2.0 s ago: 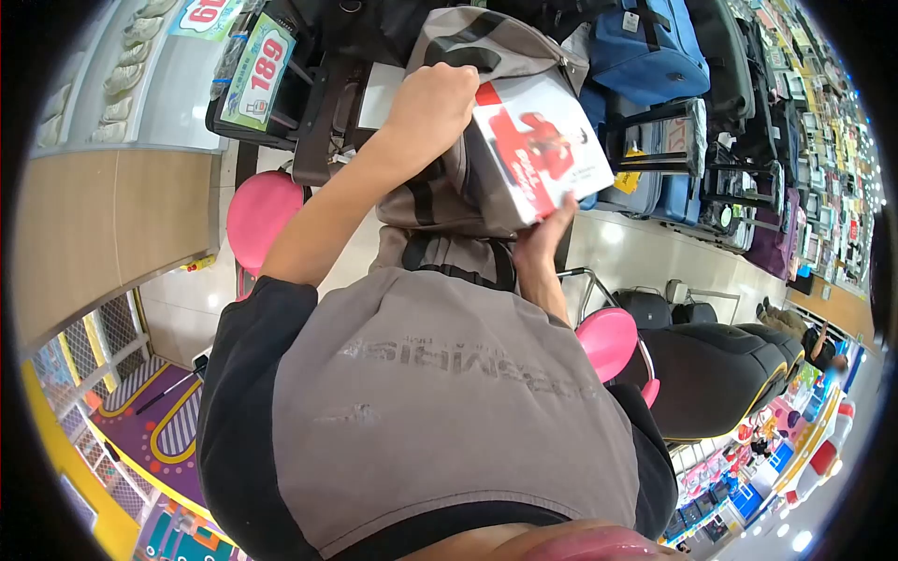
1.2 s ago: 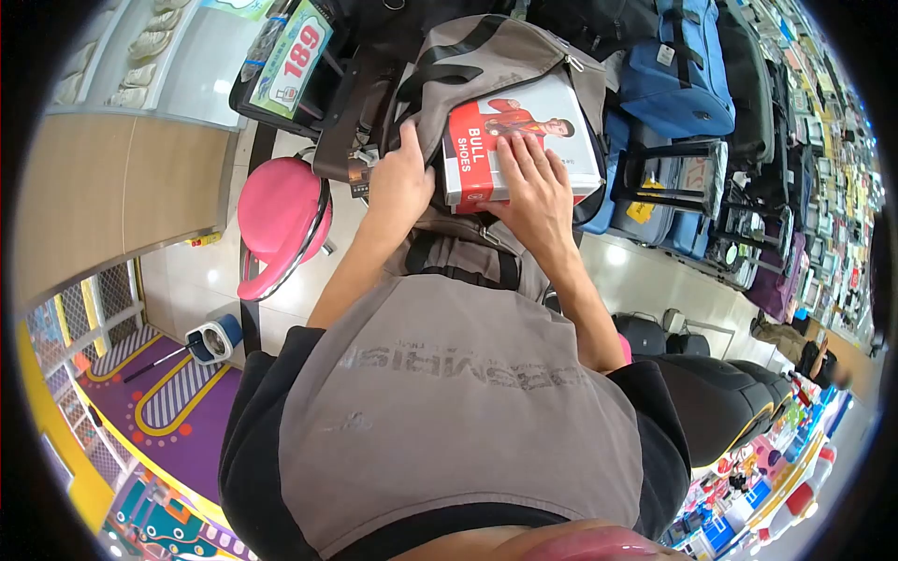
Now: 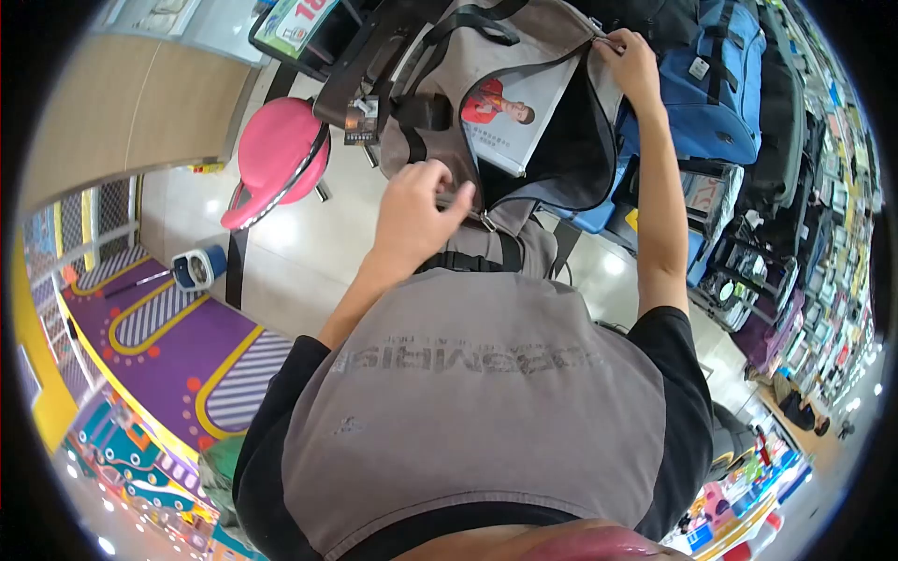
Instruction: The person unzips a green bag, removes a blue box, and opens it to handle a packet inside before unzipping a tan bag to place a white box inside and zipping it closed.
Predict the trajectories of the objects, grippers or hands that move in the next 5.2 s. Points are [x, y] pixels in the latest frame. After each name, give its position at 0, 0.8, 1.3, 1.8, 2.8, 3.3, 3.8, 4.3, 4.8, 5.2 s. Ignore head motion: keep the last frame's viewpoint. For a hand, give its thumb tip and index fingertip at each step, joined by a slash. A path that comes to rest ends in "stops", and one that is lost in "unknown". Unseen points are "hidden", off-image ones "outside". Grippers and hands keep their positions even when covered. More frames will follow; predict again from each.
tan duffel bag with black straps: [498, 101] [518, 121] [530, 116] [510, 109] [509, 105] [511, 93] [540, 77] [540, 77] hidden hidden
left hand: [465, 192]/[445, 183] [468, 200]/[476, 209] [504, 242]/[481, 213] [492, 228]/[466, 214] [404, 212]/[425, 195] [442, 179]/[460, 176] [564, 267]/[549, 270] [631, 315]/[624, 308] [709, 309]/[704, 307] [729, 346]/[726, 343]
right hand: [598, 42]/[611, 38] [495, 229]/[504, 215] [507, 242]/[508, 235] [522, 156]/[529, 148] [602, 129]/[614, 119] [562, 291]/[557, 296] [543, 349]/[538, 351] [586, 376]/[577, 376] [679, 369]/[672, 369] [694, 354]/[687, 355]

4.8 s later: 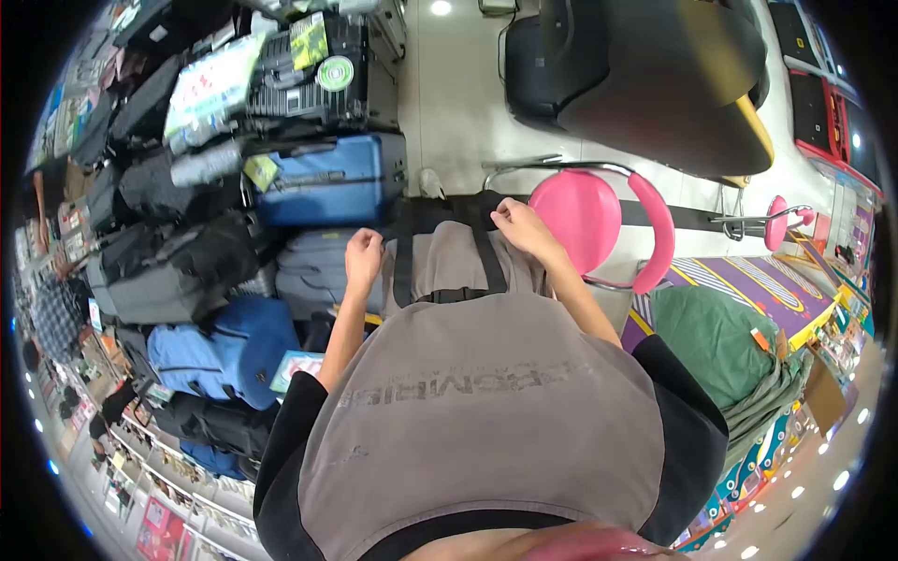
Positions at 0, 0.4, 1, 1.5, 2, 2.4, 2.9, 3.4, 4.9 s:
left hand: [379, 235]/[382, 239] [398, 48]/[400, 55] [372, 49]/[373, 61] outside outside outside outside unknown
right hand: [495, 216]/[503, 215] [463, 92]/[473, 93] outside outside outside outside unknown

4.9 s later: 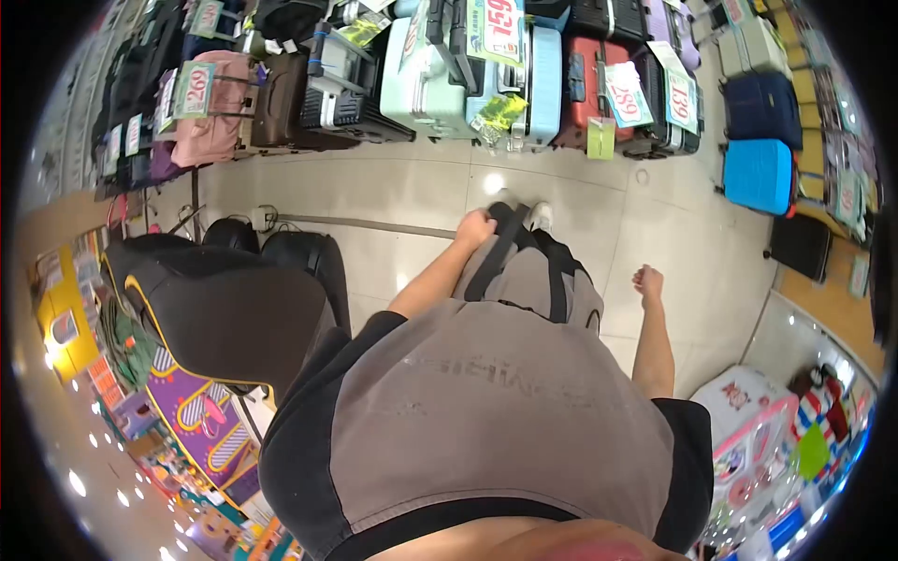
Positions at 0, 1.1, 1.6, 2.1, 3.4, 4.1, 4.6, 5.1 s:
small blue and red suitcase with price sign: [761, 177] [761, 177] [761, 177] [761, 177] [761, 177] [761, 177] [817, 156] [835, 189]
left hand: [488, 216]/[482, 217] [564, 216]/[556, 216] [764, 282]/[759, 276] [673, 240]/[662, 246] [746, 119]/[739, 120] [795, 59]/[791, 60] [744, 99]/[738, 104] [772, 231]/[765, 234]
right hand: [639, 263]/[635, 271] [668, 260]/[666, 264] [750, 332]/[748, 333] [751, 220]/[748, 221] [808, 131]/[806, 135] [856, 165]/[857, 169] [865, 193]/[860, 197] [863, 187]/[859, 189]

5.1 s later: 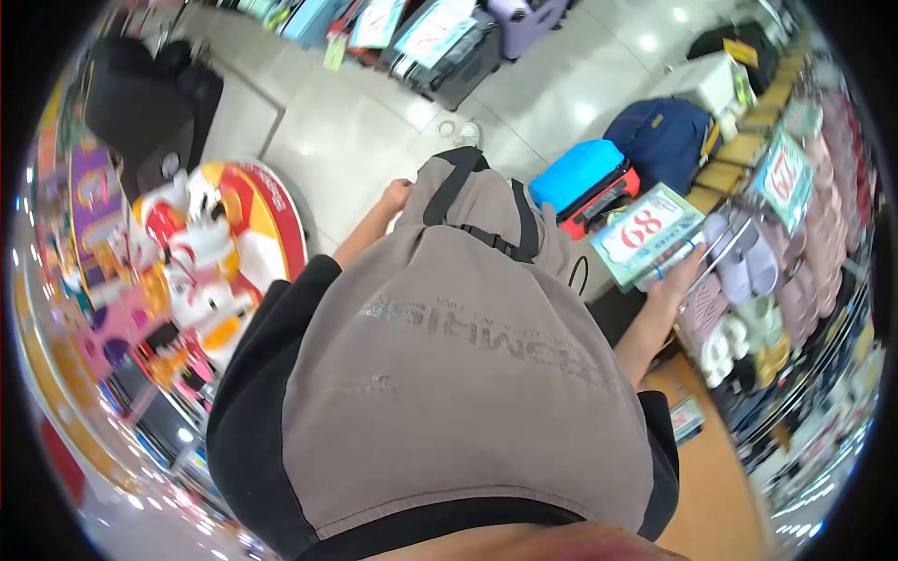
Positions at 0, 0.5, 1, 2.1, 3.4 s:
small blue and red suitcase with price sign: [586, 187] [458, 163] [428, 147] [527, 163] [487, 161]
left hand: [412, 183]/[411, 187] [383, 251]/[388, 253] [381, 229]/[389, 231] [497, 183]/[499, 175] [490, 165]/[482, 154]
right hand: [701, 243]/[681, 236] [596, 123]/[562, 111] [574, 127]/[549, 116] [575, 152]/[567, 150] [543, 152]/[541, 152]

